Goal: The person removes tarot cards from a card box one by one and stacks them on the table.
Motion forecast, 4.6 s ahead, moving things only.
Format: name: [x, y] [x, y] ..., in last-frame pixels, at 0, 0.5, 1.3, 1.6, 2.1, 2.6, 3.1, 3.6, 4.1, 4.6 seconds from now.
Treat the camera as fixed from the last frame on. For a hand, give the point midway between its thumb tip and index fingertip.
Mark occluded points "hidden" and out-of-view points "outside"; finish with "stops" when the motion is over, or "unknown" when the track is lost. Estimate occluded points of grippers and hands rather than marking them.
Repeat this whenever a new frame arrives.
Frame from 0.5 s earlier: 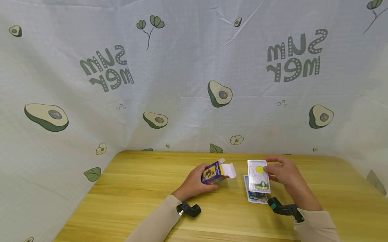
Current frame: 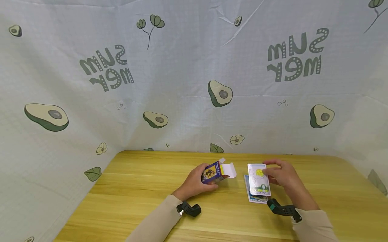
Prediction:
pale tarot card with yellow sun: [259, 179] [258, 184] [257, 187] [257, 187] [256, 188] [256, 188] stops
right hand: [272, 168] [271, 173] [270, 177] [269, 178] [269, 179] [269, 179] [268, 179] [268, 179] [268, 179] [266, 173]

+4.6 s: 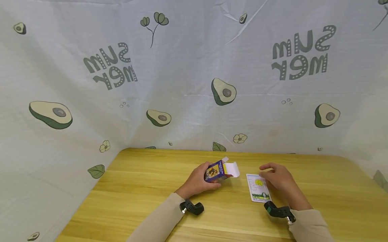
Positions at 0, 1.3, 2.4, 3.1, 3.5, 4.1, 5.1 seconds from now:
right hand: [269, 173] [249, 163] [239, 168] [236, 172] [236, 172] [237, 173] [243, 170]

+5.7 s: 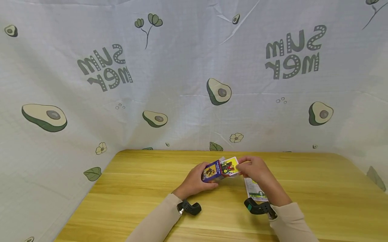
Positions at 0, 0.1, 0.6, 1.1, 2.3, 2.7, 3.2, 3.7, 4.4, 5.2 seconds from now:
yellow and dark green tarot card: [229, 167] [230, 167] [232, 166] [234, 165] [241, 165] [243, 165] [245, 165] [248, 167] [252, 172] [254, 174]
right hand: [245, 166] [246, 166] [250, 164] [253, 164] [261, 164] [262, 163] [265, 162] stops

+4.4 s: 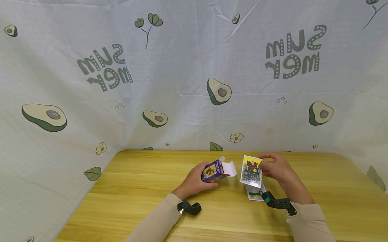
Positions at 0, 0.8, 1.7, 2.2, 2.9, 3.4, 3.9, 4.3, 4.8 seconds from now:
yellow and dark green tarot card: [252, 171] [254, 173] [257, 181] [256, 183] [255, 184] [255, 184] [255, 185] [254, 185] [253, 188]
right hand: [267, 162] [267, 164] [268, 170] [268, 172] [267, 174] stops

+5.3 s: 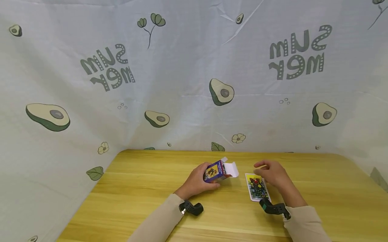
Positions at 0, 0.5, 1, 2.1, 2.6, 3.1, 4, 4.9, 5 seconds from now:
right hand: [263, 170] [253, 166] [244, 164] [235, 170] [235, 172] [235, 172] [238, 171] [243, 168] [244, 168]

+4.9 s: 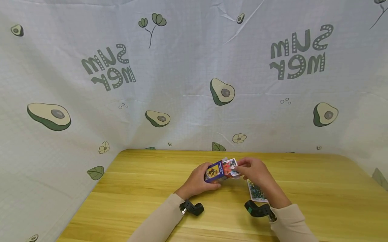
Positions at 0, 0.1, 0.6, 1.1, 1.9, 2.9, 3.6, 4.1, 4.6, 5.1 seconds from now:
tarot card with red-robed figure: [230, 168] [231, 168] [233, 168] [235, 167] [240, 165] [249, 163] [253, 164] [257, 166] [258, 173] [260, 175]
right hand: [244, 168] [245, 168] [249, 166] [254, 166] [261, 164] [271, 166] stops

